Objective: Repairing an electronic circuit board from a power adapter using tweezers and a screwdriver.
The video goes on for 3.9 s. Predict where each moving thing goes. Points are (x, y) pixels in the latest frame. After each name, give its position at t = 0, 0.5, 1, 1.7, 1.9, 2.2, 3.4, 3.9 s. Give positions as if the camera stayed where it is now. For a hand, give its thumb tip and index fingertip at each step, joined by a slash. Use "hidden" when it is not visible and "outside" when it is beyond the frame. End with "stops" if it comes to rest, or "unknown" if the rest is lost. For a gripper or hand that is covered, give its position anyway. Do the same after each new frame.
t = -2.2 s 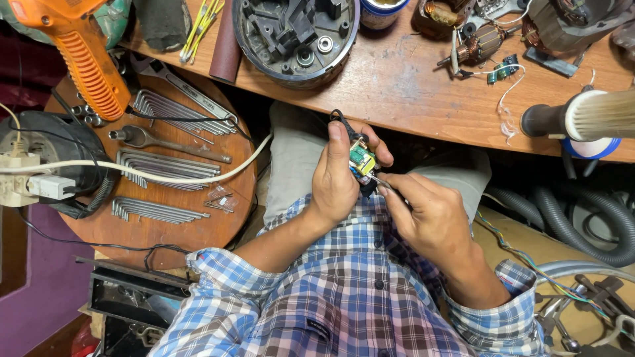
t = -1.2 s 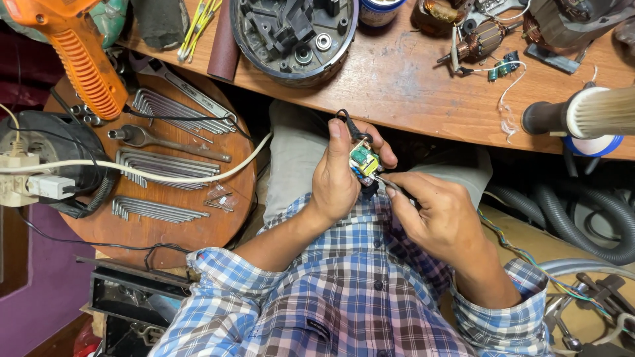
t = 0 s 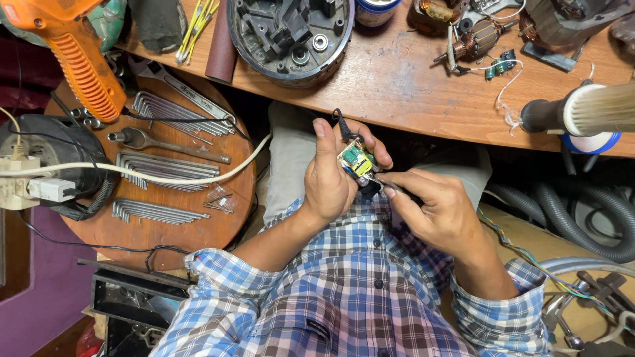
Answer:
power adapter circuit board with attached black plug and cord: (356, 163) (358, 164) (357, 163) (355, 160) (355, 160) (352, 159) (368, 174) (366, 164)
metal tweezers: (393, 187) (395, 191) (391, 190) (410, 189) (410, 187) (395, 195) (436, 202) (409, 190)
left hand: (315, 124)/(372, 141) (317, 129)/(372, 144) (319, 132)/(370, 144) (306, 114)/(362, 133) (310, 109)/(360, 132) (310, 109)/(356, 134) (320, 128)/(377, 143) (338, 135)/(378, 136)
right hand: (390, 187)/(374, 180) (388, 190)/(377, 185) (381, 188)/(372, 183) (401, 191)/(389, 177) (409, 196)/(406, 166) (389, 198)/(382, 192) (426, 212)/(432, 192) (402, 195)/(398, 180)

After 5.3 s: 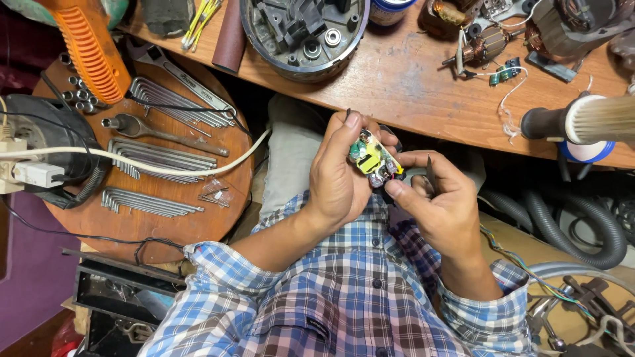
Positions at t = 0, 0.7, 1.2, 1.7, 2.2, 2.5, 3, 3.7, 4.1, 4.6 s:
power adapter circuit board with attached black plug and cord: (374, 159) (396, 185) (393, 191) (377, 169) (385, 190) (384, 174) (384, 171) stops
metal tweezers: (430, 177) (451, 157) (425, 146) (425, 128) (440, 136) (448, 163) (420, 190) (428, 184) (426, 183) (428, 175)
left hand: (354, 117)/(365, 121) (345, 163)/(339, 157) (395, 182)/(405, 182) (377, 142)/(395, 157) (391, 164)/(409, 179) (385, 153)/(394, 161) (389, 185)/(394, 147) (390, 183)/(393, 144) (389, 180)/(394, 145) (388, 176)/(396, 142)
right hand: (393, 186)/(400, 163) (430, 178)/(412, 164) (411, 173)/(395, 177) (397, 151)/(385, 136) (416, 153)/(412, 140) (447, 172)/(446, 157) (414, 187)/(408, 176) (424, 185)/(418, 174) (420, 180)/(416, 170) (422, 179)/(412, 165)

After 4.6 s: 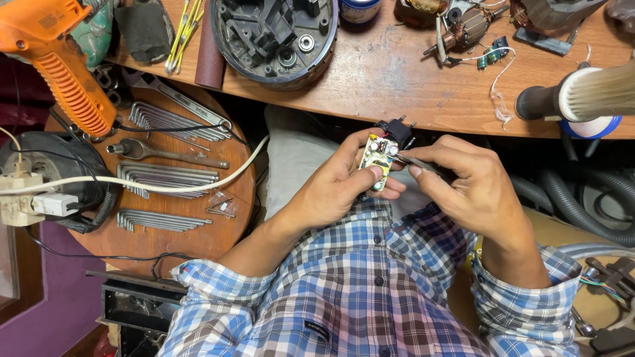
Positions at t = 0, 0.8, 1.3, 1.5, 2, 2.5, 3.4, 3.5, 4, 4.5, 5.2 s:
metal tweezers: (421, 166) (423, 161) (442, 152) (447, 151) (502, 156) (498, 176) (444, 161) (442, 161) (447, 163) (438, 163) (436, 153)
left hand: (380, 170)/(386, 134) (372, 162)/(382, 138) (367, 161)/(390, 150) (369, 160)/(386, 150) (379, 173)/(385, 145) (381, 176)/(387, 137) (382, 180)/(383, 135) (382, 180)/(381, 136) (384, 178)/(390, 136) (386, 184)/(378, 141) (384, 179)/(377, 134)
right hand: (415, 170)/(403, 156) (416, 167)/(408, 146) (441, 160)/(456, 133) (447, 179)/(444, 139) (495, 162)/(463, 139) (469, 167)/(459, 152) (419, 157)/(435, 155) (418, 158)/(433, 155) (414, 158)/(429, 160) (410, 157)/(424, 161) (408, 155)/(419, 152)

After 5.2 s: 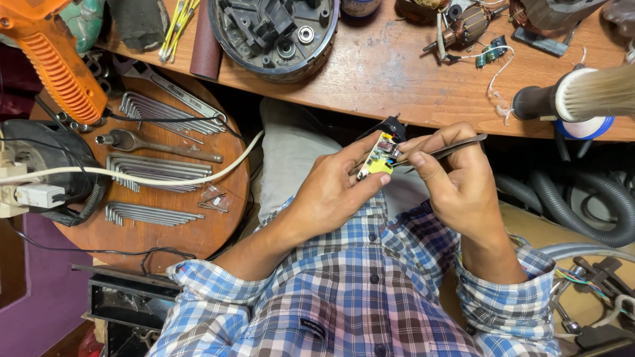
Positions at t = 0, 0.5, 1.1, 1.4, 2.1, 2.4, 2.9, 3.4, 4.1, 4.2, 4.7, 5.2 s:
power adapter circuit board with attached black plug and cord: (380, 158) (392, 118) (389, 135) (387, 148) (391, 160) (393, 162) (395, 163) (394, 161) (392, 161) (394, 161) (388, 159) (387, 159)
metal tweezers: (440, 152) (464, 125) (450, 145) (457, 161) (455, 210) (449, 216) (457, 198) (454, 195) (472, 171) (473, 173) (457, 180) (449, 184)
left hand: (388, 176)/(381, 131) (392, 137)/(395, 94) (398, 155)/(387, 107) (400, 169)/(391, 119) (397, 182)/(387, 133) (399, 185)/(389, 137) (403, 184)/(391, 136) (402, 181)/(390, 135) (400, 179)/(388, 138) (400, 182)/(394, 135) (397, 180)/(388, 131) (393, 185)/(386, 134)
right hand: (412, 153)/(423, 150) (441, 117)/(460, 121) (418, 136)/(435, 139) (424, 150)/(443, 154) (417, 183)/(431, 190) (414, 186)/(429, 194) (421, 176)/(437, 182) (424, 174)/(440, 181) (444, 155)/(460, 163) (444, 160)/(468, 162) (426, 170)/(445, 172) (420, 173)/(441, 173)

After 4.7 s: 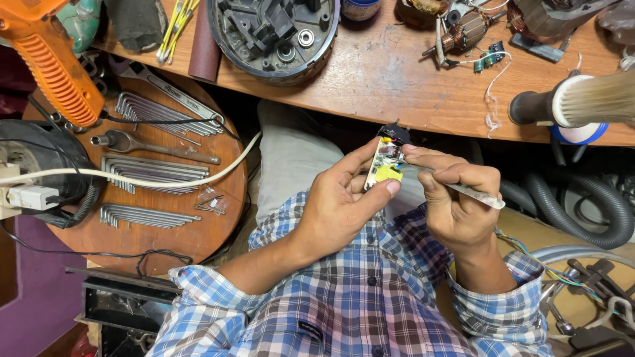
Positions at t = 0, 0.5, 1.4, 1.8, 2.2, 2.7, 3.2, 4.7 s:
metal tweezers: (454, 185) (447, 190) (453, 168) (457, 174) (441, 186) (457, 163) (462, 171) (463, 164)
right hand: (423, 176)/(443, 178) (417, 178)/(439, 179) (420, 165)/(439, 167) (420, 165)/(439, 169) (407, 167)/(422, 173) (425, 158)/(443, 161) (427, 165)/(446, 169) (428, 160)/(446, 163)

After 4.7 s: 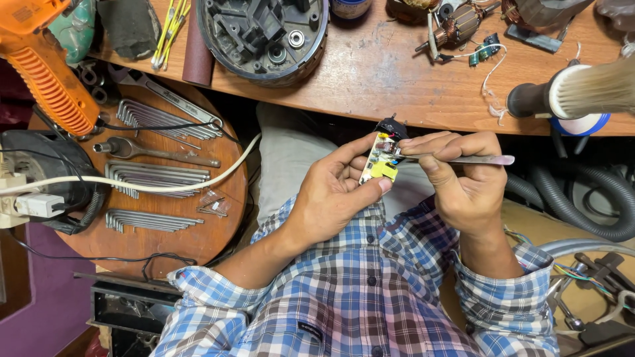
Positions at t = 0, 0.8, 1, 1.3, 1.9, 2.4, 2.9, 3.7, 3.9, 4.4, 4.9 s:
metal tweezers: (456, 159) (448, 166) (445, 170) (448, 177) (455, 173) (454, 172) (457, 167) (436, 181) (430, 190) (424, 195) (455, 174)
left hand: (391, 187)/(379, 137) (390, 187)/(378, 134) (390, 184)/(376, 133) (390, 184)/(379, 135) (393, 186)/(382, 136) (391, 185)/(382, 135) (386, 175)/(379, 135) (390, 177)/(373, 133) (391, 177)/(373, 135) (392, 174)/(374, 132) (394, 180)/(379, 136)
right hand: (421, 156)/(440, 158) (413, 159)/(430, 162) (408, 161)/(425, 164) (409, 164)/(425, 167) (414, 163)/(432, 165) (412, 165)/(430, 167) (422, 158)/(440, 164) (399, 162)/(415, 168) (395, 165)/(407, 170) (395, 169)/(406, 173) (423, 161)/(436, 167)

